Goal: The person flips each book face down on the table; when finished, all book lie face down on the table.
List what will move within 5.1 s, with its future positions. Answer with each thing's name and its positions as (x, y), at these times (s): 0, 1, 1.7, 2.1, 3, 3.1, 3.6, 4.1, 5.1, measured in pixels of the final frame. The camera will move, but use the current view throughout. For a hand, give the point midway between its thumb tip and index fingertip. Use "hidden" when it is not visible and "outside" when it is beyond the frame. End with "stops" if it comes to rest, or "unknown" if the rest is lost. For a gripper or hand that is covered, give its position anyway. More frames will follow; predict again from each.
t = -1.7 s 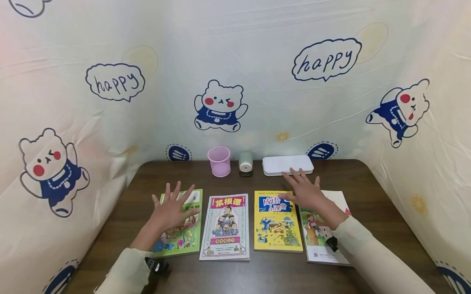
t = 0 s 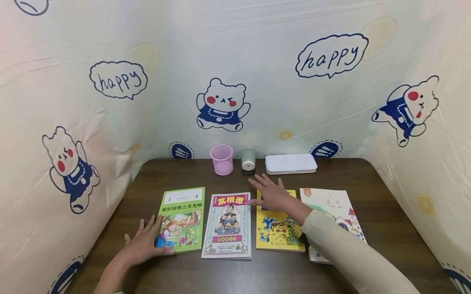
right hand: (242, 191) (215, 193) (197, 195) (195, 196) unknown

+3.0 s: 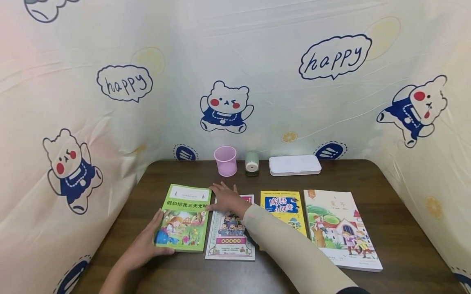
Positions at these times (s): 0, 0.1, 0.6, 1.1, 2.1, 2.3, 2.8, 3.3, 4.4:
green book: (185, 217) (185, 216) (185, 215) (185, 212) (186, 214) (187, 214) (185, 214) (185, 213) (195, 210)
left hand: (161, 230) (162, 228) (162, 224) (163, 222) (170, 223) (172, 224) (173, 227) (174, 225) (188, 227)

